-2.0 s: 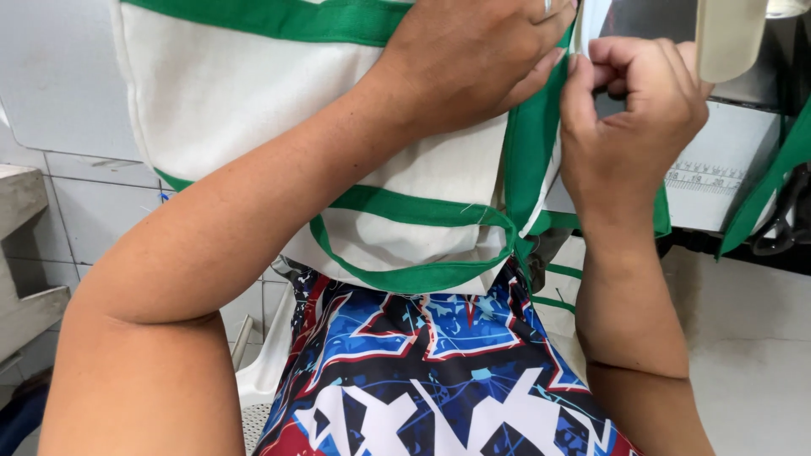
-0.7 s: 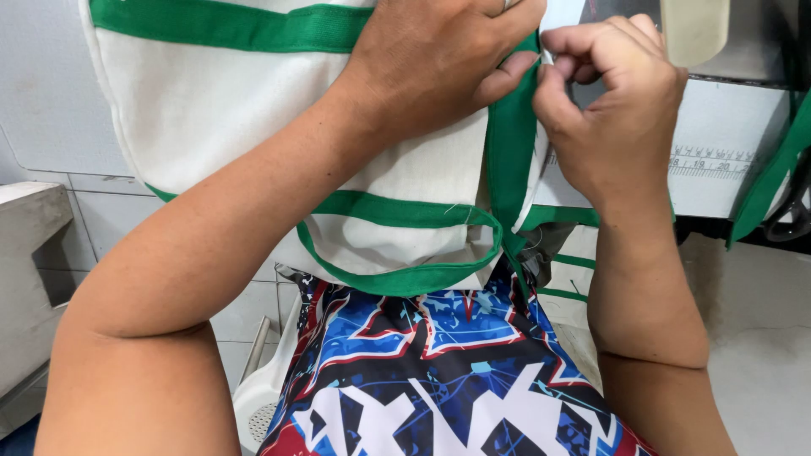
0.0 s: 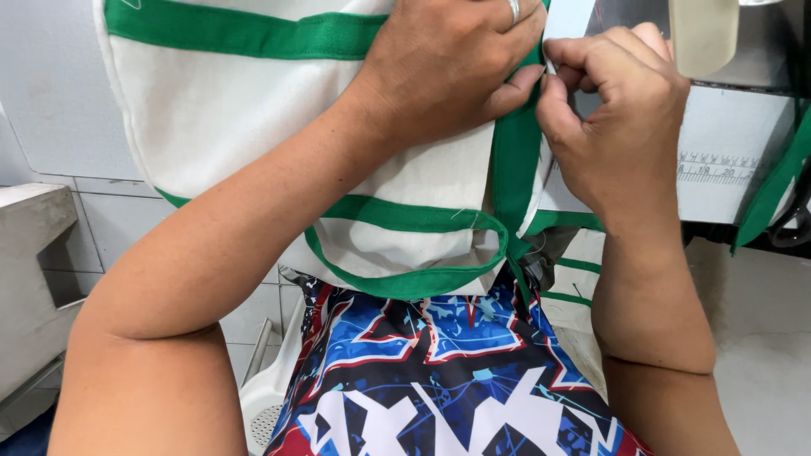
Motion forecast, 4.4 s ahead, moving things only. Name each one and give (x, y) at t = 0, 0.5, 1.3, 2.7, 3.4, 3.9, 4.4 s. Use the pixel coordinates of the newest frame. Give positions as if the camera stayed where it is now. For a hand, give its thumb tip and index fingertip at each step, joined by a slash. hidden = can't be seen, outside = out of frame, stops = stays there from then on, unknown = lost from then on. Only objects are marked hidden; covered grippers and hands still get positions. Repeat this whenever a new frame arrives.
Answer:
left hand: (537, 60)/(525, 26) (535, 54)/(520, 18) (527, 66)/(536, 10) (539, 83)/(558, 8) (528, 81)/(539, 16) (528, 80)/(533, 7) (532, 78)/outside
right hand: (562, 72)/(544, 65) (565, 69)/(551, 50) (552, 83)/(543, 77) (574, 49)/(577, 23) (549, 64)/(562, 58) (565, 60)/(565, 73) (558, 65)/(555, 80)

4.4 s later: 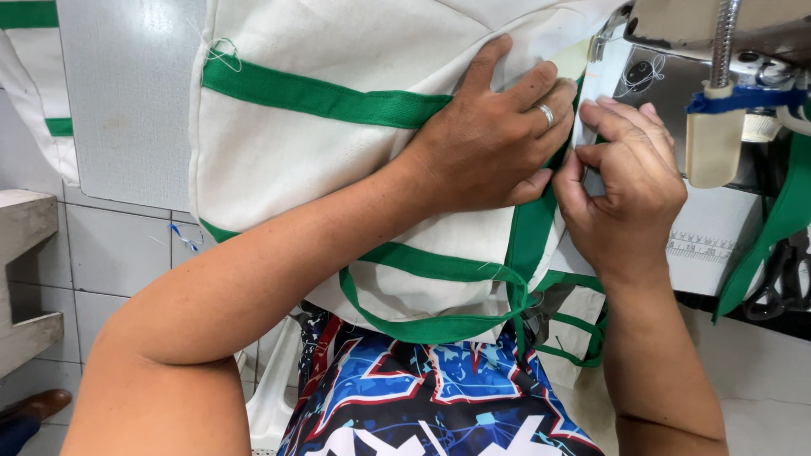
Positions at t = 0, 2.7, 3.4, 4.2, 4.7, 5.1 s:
white canvas tote bag with green straps: (383, 165) hidden (402, 167) (398, 174) (398, 177) (406, 179)

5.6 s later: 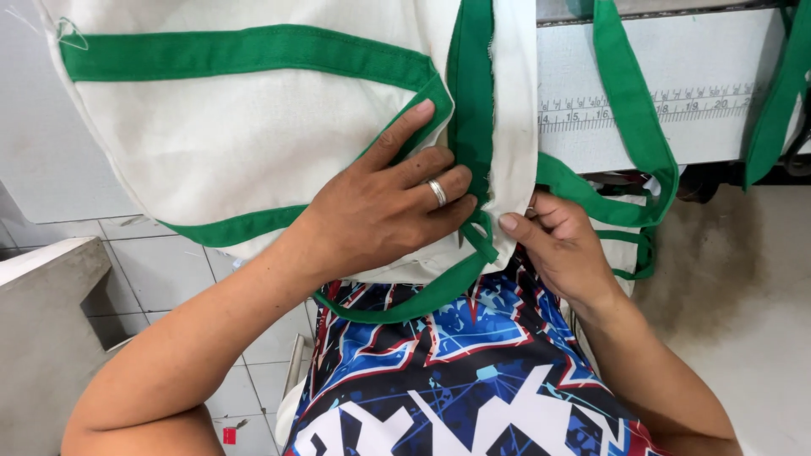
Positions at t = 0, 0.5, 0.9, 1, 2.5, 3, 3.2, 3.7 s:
white canvas tote bag with green straps: (304, 123) (291, 123) (281, 123) (280, 123) (289, 121) (293, 123) stops
left hand: (459, 187)/(469, 197) (458, 195)/(450, 200) (450, 180)/(442, 202) (448, 181)/(443, 200) (468, 201)/(470, 201) (469, 199)/(473, 203) (489, 179)/(493, 161) (473, 147)/(459, 89)
right hand: (505, 221)/(491, 202) (492, 123)/(522, 124) (488, 118)/(511, 121) (492, 121)/(507, 131) (509, 150)/(498, 117) (504, 153)/(488, 123) (500, 156)/(488, 122) (506, 154)/(493, 131)

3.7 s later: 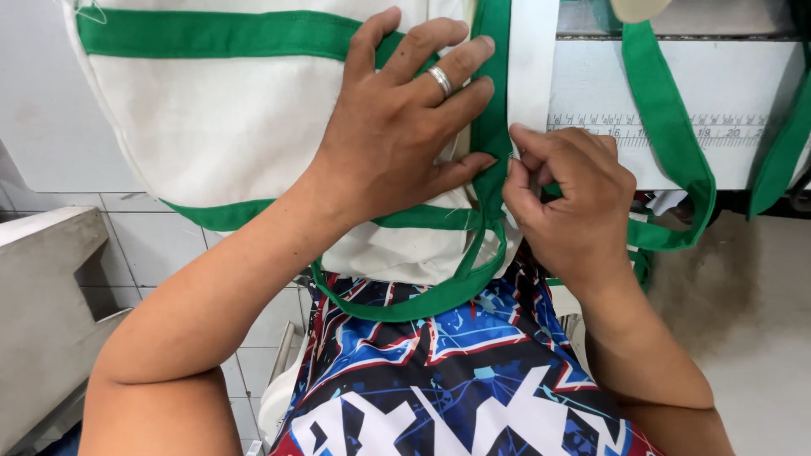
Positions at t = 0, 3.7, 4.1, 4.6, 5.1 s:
white canvas tote bag with green straps: (317, 111) (291, 60) (314, 61) (310, 87) (318, 94)
right hand: (521, 158)/(511, 134) (502, 215)/(493, 179) (485, 225)/(501, 191) (487, 252)/(476, 252) (485, 256)/(478, 249)

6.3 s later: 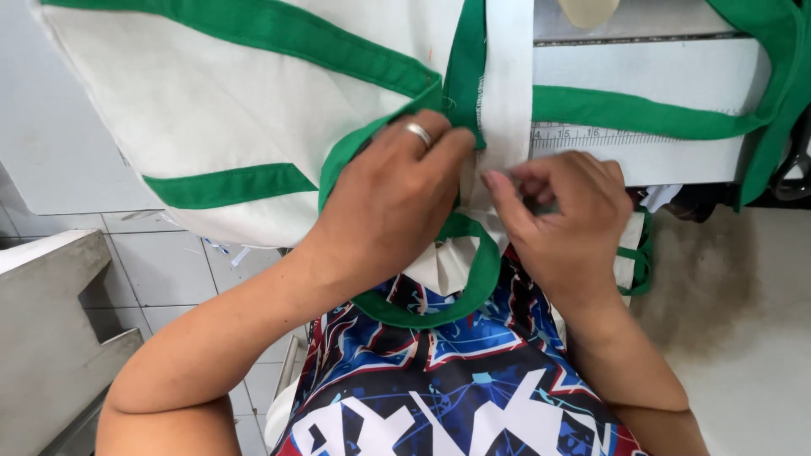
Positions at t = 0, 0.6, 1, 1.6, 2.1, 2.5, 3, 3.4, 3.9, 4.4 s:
white canvas tote bag with green straps: (310, 101) (298, 101) (302, 104) (298, 106) (304, 102) (307, 98) (301, 95) (302, 114) stops
left hand: (446, 158)/(453, 163) (435, 145)/(445, 150) (439, 139)/(442, 157) (429, 148)/(443, 156) (471, 142)/(466, 161) (463, 156)/(467, 161) (482, 108)/(503, 69) (462, 135)/(460, 66) (457, 142)/(455, 78) (469, 129)/(465, 65)
right hand: (491, 170)/(516, 185) (501, 154)/(508, 168) (489, 145)/(501, 151) (506, 149)/(511, 156) (491, 159)/(485, 143) (489, 163)/(481, 142) (486, 178)/(486, 183) (483, 180)/(472, 164) (484, 181)/(468, 162) (475, 183)/(458, 164)

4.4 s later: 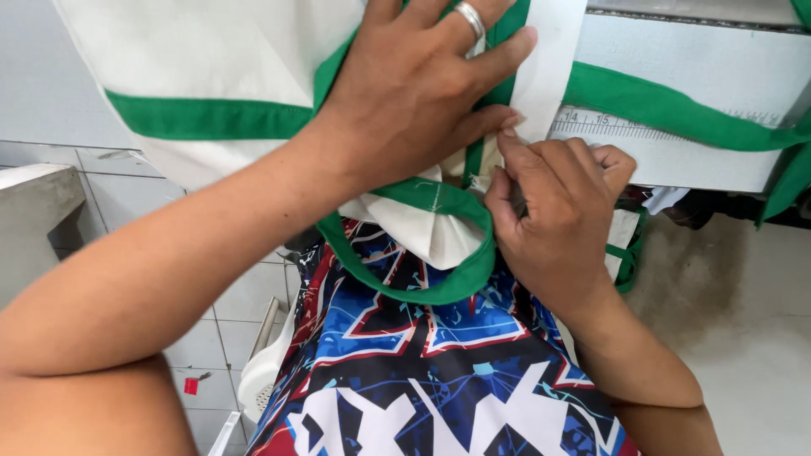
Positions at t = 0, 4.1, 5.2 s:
white canvas tote bag with green straps: (323, 61) outside outside
left hand: (511, 107)/(526, 32) (517, 0)/outside (531, 4)/outside
right hand: (510, 170)/(497, 147) (598, 12)/outside outside

